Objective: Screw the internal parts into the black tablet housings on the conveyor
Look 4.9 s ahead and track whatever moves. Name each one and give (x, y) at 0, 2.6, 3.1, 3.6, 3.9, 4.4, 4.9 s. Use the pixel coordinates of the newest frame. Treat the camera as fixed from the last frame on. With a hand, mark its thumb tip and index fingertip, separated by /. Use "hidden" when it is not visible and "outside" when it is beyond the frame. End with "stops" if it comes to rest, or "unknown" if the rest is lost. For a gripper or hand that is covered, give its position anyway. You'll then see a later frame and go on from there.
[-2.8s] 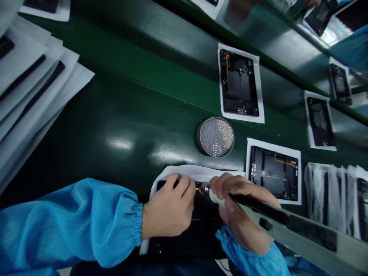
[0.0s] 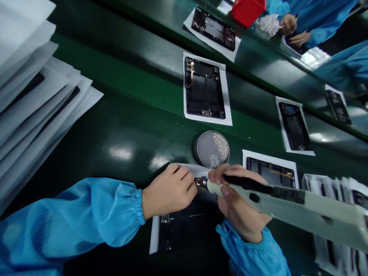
pale green electric screwdriver: (285, 207) hidden hidden hidden (336, 174) (298, 158) (295, 160)
black tablet housing on white sheet: (190, 215) (93, 11) stops
black tablet housing on white sheet: (205, 89) (194, 71) (295, 140) (216, 233) (205, 216) (201, 213) (200, 216)
left hand: (193, 185)/(189, 185) (154, 52)/(154, 58) (234, 137)/(245, 127) (179, 180)/(191, 183) (190, 177)/(188, 179) (190, 180)/(191, 181) (190, 184)/(189, 186)

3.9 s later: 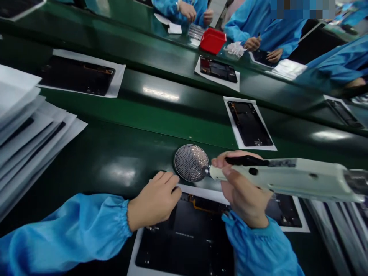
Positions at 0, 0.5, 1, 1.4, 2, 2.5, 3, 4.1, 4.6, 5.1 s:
pale green electric screwdriver: (282, 176) (250, 164) (248, 167) (285, 214) (284, 233) (265, 220) (262, 218) (255, 165) (251, 162) (267, 219)
left hand: (175, 193)/(174, 195) (175, 196)/(176, 197) (175, 201)/(174, 203) (187, 198)/(185, 198) (188, 200)/(185, 198) (186, 210)/(185, 203) (187, 211)/(186, 204) (188, 215)/(193, 203) (189, 215)/(192, 203) (186, 212)/(188, 199)
right hand: (223, 165)/(230, 156) (211, 163)/(214, 153) (207, 164)/(211, 154) (232, 197)/(244, 184) (214, 203)/(221, 193) (210, 202)/(215, 191) (210, 201)/(213, 191) (212, 159)/(218, 151) (209, 157)/(214, 153) (216, 200)/(222, 188)

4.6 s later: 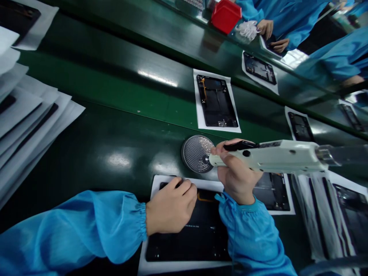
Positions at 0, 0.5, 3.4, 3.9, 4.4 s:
pale green electric screwdriver: (269, 157) (290, 215) hidden hidden hidden
black tablet housing on white sheet: (187, 225) (188, 224) (85, 52) stops
black tablet housing on white sheet: (217, 101) (217, 101) (187, 90) (246, 112) (223, 243)
left hand: (193, 204)/(196, 192) (191, 201)/(192, 189) (177, 93)/(172, 94) (232, 122)/(230, 119) (164, 192)/(187, 187)
right hand: (221, 150)/(227, 146) (229, 194)/(240, 184) unknown

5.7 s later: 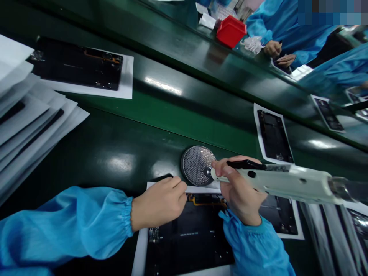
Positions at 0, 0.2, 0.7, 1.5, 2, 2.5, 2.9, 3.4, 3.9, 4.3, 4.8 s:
pale green electric screwdriver: (276, 181) (275, 179) (274, 179) (312, 246) (283, 228) (271, 224) (271, 216) (266, 217) (303, 223) (277, 177) (275, 174)
left hand: (181, 196)/(178, 200) (181, 195)/(177, 199) (178, 196)/(177, 198) (190, 195)/(186, 194) (189, 204)/(182, 203) (188, 209)/(184, 205) (189, 208)/(184, 204) (189, 208)/(184, 203) (190, 210)/(190, 201) (186, 214)/(193, 199) (189, 219)/(193, 198)
right hand: (225, 166)/(235, 161) (226, 166)/(235, 160) (226, 167)/(235, 159) (234, 207)/(244, 199) (224, 204)/(232, 194) (218, 202)/(225, 192) (218, 198)/(224, 189) (216, 199)/(221, 191) (236, 195)/(246, 187) (227, 164)/(235, 157) (228, 164)/(236, 157)

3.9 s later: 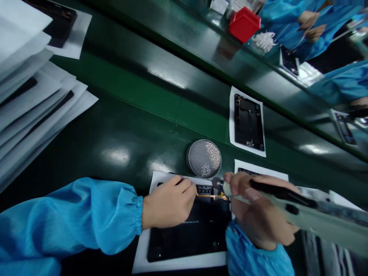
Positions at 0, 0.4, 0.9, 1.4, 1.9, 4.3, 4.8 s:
pale green electric screwdriver: (308, 212) (284, 172) (282, 168) (306, 188) (274, 212) hidden hidden
black tablet housing on white sheet: (189, 222) (187, 222) (187, 222) (188, 221) (186, 221) (131, 50) (131, 50)
black tablet housing on white sheet: (248, 123) (248, 123) (248, 123) (248, 123) (248, 123) (219, 101) (271, 137)
left hand: (191, 201)/(191, 192) (188, 204)/(194, 190) (190, 208)/(195, 189) (190, 202)/(191, 188) (189, 195)/(182, 194) (190, 110)/(186, 107) (233, 142)/(231, 140)
right hand: (242, 186)/(253, 179) (233, 158)/(242, 152) (234, 157)/(243, 152) (247, 168)/(258, 159) (218, 193)/(223, 183) unknown

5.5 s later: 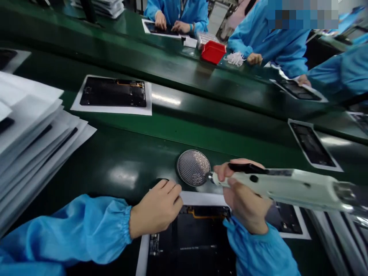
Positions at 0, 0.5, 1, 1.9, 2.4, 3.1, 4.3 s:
pale green electric screwdriver: (279, 186) (245, 174) (246, 174) (279, 231) (260, 225) (254, 222) (254, 177)
black tablet housing on white sheet: (191, 247) (186, 241) stops
left hand: (175, 204)/(174, 204) (179, 202)/(177, 205) (177, 204)/(177, 206) (189, 204)/(185, 202) (190, 216)/(185, 212) (192, 218)/(186, 216) (192, 219)/(188, 214)
right hand: (227, 175)/(237, 162) (211, 173)/(215, 161) (209, 172)/(213, 163) (223, 210)/(229, 196) (211, 210)/(215, 197) (210, 211)/(212, 196) (213, 171)/(219, 161)

